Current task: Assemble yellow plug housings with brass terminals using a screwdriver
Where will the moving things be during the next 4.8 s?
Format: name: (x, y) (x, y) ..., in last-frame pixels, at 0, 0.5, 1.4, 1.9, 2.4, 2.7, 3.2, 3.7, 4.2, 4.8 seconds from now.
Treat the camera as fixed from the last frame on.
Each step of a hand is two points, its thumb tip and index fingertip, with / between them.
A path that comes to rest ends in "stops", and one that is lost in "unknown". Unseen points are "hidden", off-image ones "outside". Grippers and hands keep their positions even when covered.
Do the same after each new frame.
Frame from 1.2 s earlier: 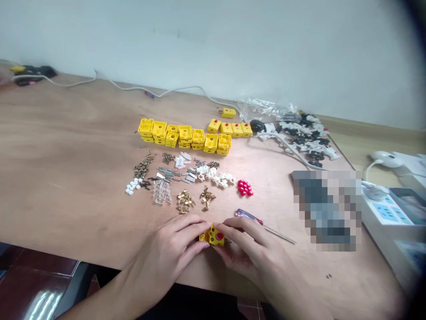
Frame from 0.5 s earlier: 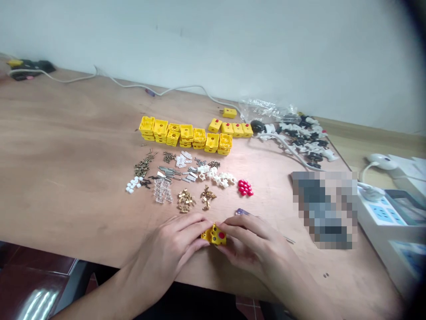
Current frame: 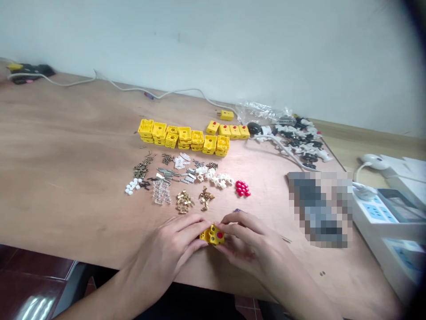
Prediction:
yellow plug housing with red button: (213, 235) (212, 234) (210, 245) (210, 255) (209, 259) (210, 258) (208, 245) (210, 247) (200, 229) (201, 233)
screwdriver with purple and red handle: (253, 220) (253, 220) (253, 220) (253, 220) (253, 220) (253, 220) (253, 220) (253, 220) (255, 223) (274, 239)
left hand: (204, 238)/(218, 224) (205, 241)/(218, 226) (212, 260)/(207, 254) (214, 271)/(194, 264) (220, 277)/(194, 265) (224, 274)/(197, 265) (208, 251)/(197, 257) (210, 241)/(207, 254) (207, 246)/(201, 227) (195, 244)/(206, 239)
right hand: (222, 238)/(216, 235) (221, 242)/(214, 237) (221, 256)/(215, 229) (220, 253)/(209, 241) (221, 253)/(209, 244) (220, 253)/(211, 243) (210, 260)/(209, 233) (208, 261)/(210, 226) (249, 222)/(237, 212) (282, 241)/(293, 236)

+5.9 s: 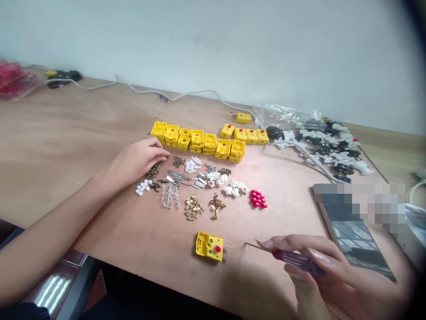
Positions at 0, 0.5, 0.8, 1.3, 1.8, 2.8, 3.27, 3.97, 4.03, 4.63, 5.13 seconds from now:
screwdriver with purple and red handle: (281, 255) (280, 258) (277, 257) (280, 257) (282, 258) (298, 291) (283, 269) (265, 264) (264, 264) (251, 270) (241, 250)
left hand: (166, 156)/(170, 157) (178, 163)/(181, 162) (183, 162)/(185, 162) (205, 166)/(207, 165) (207, 163)/(207, 166) (213, 255)/(219, 245) (214, 256)/(222, 244) (218, 258)/(228, 235) (218, 258)/(227, 236) (218, 258)/(231, 240) (220, 260)/(230, 242)
right hand: (292, 260)/(308, 253) (283, 255)/(299, 252) (279, 258)/(288, 258) (283, 259)/(295, 254) (285, 263)/(310, 256) (329, 300)/(409, 317) (312, 275)/(357, 271) (278, 269)/(325, 276) (280, 270)/(326, 277) (256, 271)/(287, 277) (250, 261)/(275, 249)

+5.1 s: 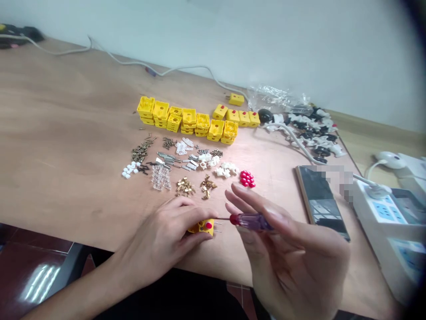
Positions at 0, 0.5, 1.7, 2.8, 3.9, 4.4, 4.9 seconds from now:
screwdriver with purple and red handle: (238, 220) (235, 225) (240, 228) (235, 226) (240, 220) (238, 223) (231, 115)
left hand: (211, 234)/(222, 218) (211, 233)/(219, 221) (213, 235)/(223, 217) (213, 233)/(219, 220) (213, 235)/(218, 217) (214, 235)/(220, 218) (206, 232)/(215, 226)
right hand: (241, 232)/(272, 215) (237, 236)/(257, 222) (232, 228)/(262, 244) (241, 227)/(257, 236) (242, 225)/(265, 221) (240, 225)/(264, 225) (229, 127)/(254, 109)

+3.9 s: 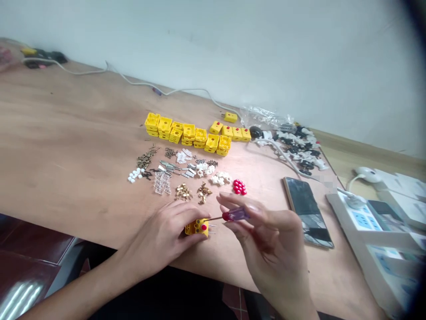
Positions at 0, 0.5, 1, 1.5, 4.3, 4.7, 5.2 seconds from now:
screwdriver with purple and red handle: (228, 216) (226, 219) (222, 133) (208, 130) hidden (234, 233) (228, 237)
left hand: (208, 235)/(212, 218) (208, 235)/(214, 219) (201, 232)/(209, 227) (201, 231)/(210, 227) (213, 243)/(210, 228) (210, 239)/(213, 221) (207, 235)/(212, 223)
right hand: (231, 223)/(244, 213) (230, 223)/(244, 216) (221, 142)/(239, 129) (209, 136)/(217, 123) unknown

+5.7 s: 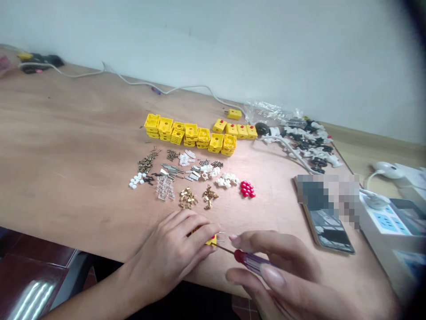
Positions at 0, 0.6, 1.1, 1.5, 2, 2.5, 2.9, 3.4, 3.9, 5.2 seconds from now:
right hand: (248, 270)/(257, 262) (243, 268)/(258, 265) (253, 254)/(259, 258) (253, 259)/(263, 256) (249, 261)/(256, 267) (247, 258)/(276, 283) (243, 257)/(271, 277) (240, 254)/(275, 270) (243, 258)/(266, 263) (242, 257)/(255, 261)

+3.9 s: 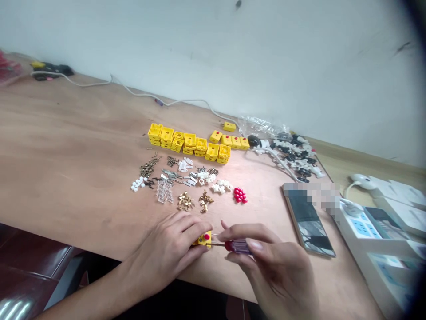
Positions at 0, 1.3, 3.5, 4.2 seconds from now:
screwdriver with purple and red handle: (231, 245) (229, 246) (186, 144) (182, 141)
right hand: (234, 253)/(249, 247) (233, 251)/(242, 248) (187, 149)/(192, 135) (182, 148)/(189, 134)

